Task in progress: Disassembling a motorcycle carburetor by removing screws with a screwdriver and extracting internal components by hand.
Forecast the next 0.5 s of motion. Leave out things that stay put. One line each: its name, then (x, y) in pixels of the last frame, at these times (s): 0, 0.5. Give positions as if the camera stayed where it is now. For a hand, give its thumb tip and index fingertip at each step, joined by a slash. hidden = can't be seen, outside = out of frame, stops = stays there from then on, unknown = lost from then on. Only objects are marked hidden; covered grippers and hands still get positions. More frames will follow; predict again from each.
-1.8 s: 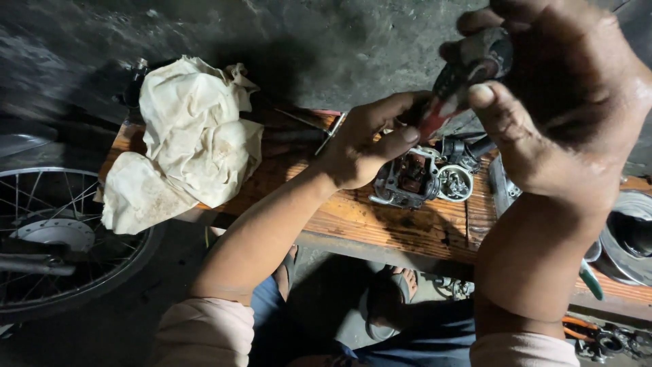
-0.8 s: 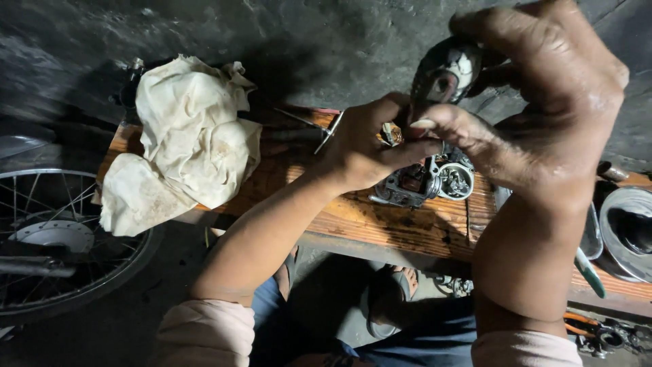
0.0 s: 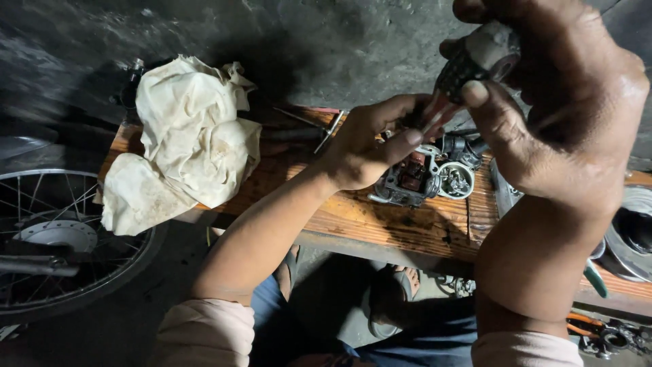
left hand: (421, 137)/(442, 108) (402, 159)/(416, 142)

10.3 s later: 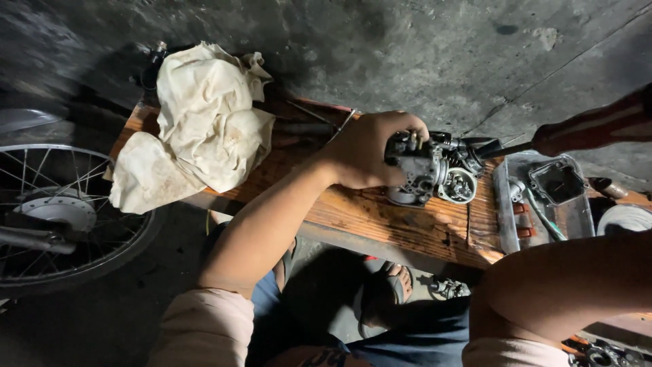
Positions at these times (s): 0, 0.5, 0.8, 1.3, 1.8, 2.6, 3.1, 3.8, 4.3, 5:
red and black screwdriver: hidden hidden hidden (492, 141) (429, 142) hidden hidden hidden hidden hidden
metal carburetor body: (413, 169) (418, 153) (414, 143) (376, 124) (376, 115) (377, 115) (383, 116) (382, 124) (387, 143) (469, 162)
left hand: (399, 178)/(424, 139) (396, 128)/(408, 119) (390, 118)/(401, 111) (359, 117)/(377, 91) (357, 114)/(372, 87) (351, 117)/(371, 82) (357, 120)/(378, 83) (373, 138)/(403, 86) (378, 154)/(409, 113) (480, 164)/(509, 130)

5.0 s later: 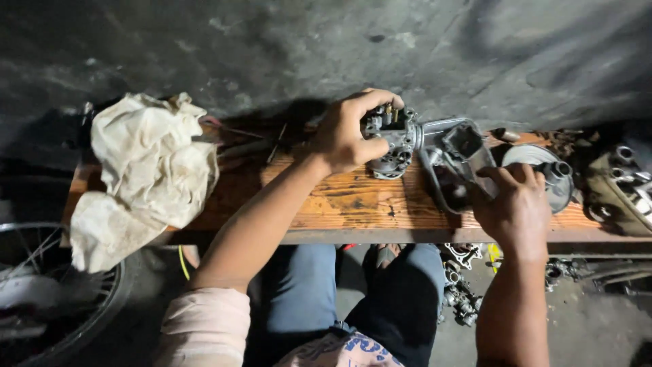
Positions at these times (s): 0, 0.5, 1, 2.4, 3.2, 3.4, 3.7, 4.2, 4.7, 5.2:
metal carburetor body: (390, 141) (402, 142) (354, 136) (302, 167) (302, 172) stops
clear plastic parts tray: (457, 164) (458, 165) (445, 167) (435, 172) stops
left hand: (385, 144)/(399, 112) (395, 143)/(411, 113) (338, 146)/(356, 107) (304, 188)/(307, 151) (383, 171)/(401, 141) (383, 172)/(398, 146) (372, 182)/(385, 166) (357, 183)/(372, 169) (388, 134)/(387, 141) (379, 137)/(380, 146)
right hand: (471, 186)/(483, 167) (477, 189)/(485, 162) (471, 172)/(474, 146) (460, 164)/(467, 147) (457, 163)/(459, 140) (456, 163)/(460, 139) (459, 163)/(461, 142) (459, 162)/(464, 141) (456, 166)/(458, 143) (456, 170)/(454, 148)

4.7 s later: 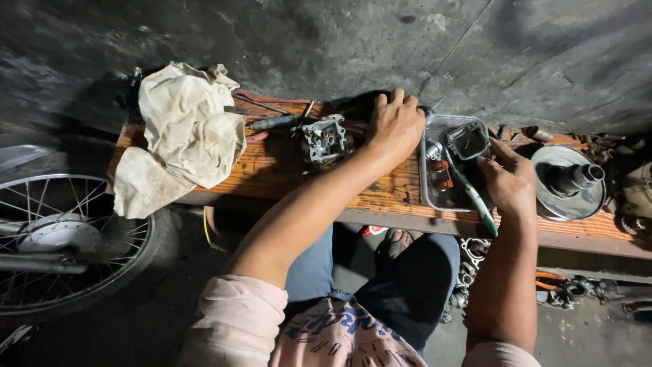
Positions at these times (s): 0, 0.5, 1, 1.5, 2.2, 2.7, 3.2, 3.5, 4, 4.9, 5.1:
black diaphragm slide with needle: (411, 116) (411, 116) (411, 116) (411, 116) hidden hidden (378, 111) (364, 104) (304, 88) (284, 105) (283, 101)
clear plastic parts tray: (456, 163) (456, 163) (456, 163) (448, 164) (424, 161) stops
left hand: (412, 122)/(411, 129) (403, 123)/(404, 133) (369, 105)/(375, 112) (314, 91)/(317, 101) (341, 96)/(352, 110) (386, 94)/(388, 113) (368, 90)/(371, 103) (361, 76)/(359, 94) (301, 65)/(296, 67) (282, 95)/(277, 82) (286, 96)/(280, 79)
right hand: (479, 159)/(484, 137) (479, 163)/(479, 141) (478, 164)/(480, 142) (473, 162)/(475, 139) (448, 156)/(446, 132) (446, 156)/(445, 131) (448, 155)/(444, 129) (450, 152)/(448, 130) (458, 144)/(459, 133) (464, 141)/(460, 132) (464, 141)/(460, 133)

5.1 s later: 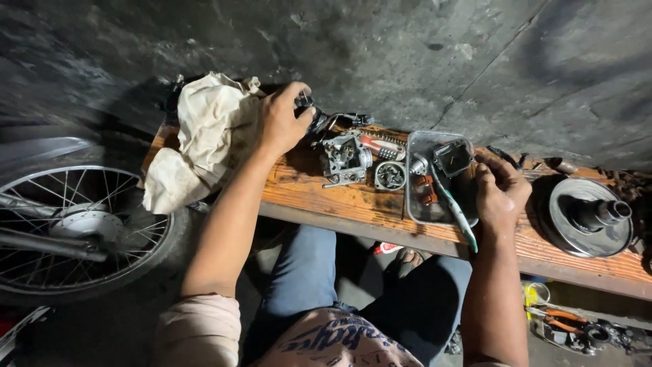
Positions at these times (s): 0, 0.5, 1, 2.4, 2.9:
black diaphragm slide with needle: (310, 114) (309, 114) (309, 116) (393, 121) (389, 128)
left hand: (312, 110)/(309, 93) (314, 121)/(311, 96) (314, 127)/(309, 100) (392, 124)/(396, 110) (373, 120)/(369, 95)
right hand: (483, 167)/(480, 158) (483, 166)/(481, 159) (487, 166)/(484, 161) (466, 207)/(471, 192) (461, 222)/(468, 197)

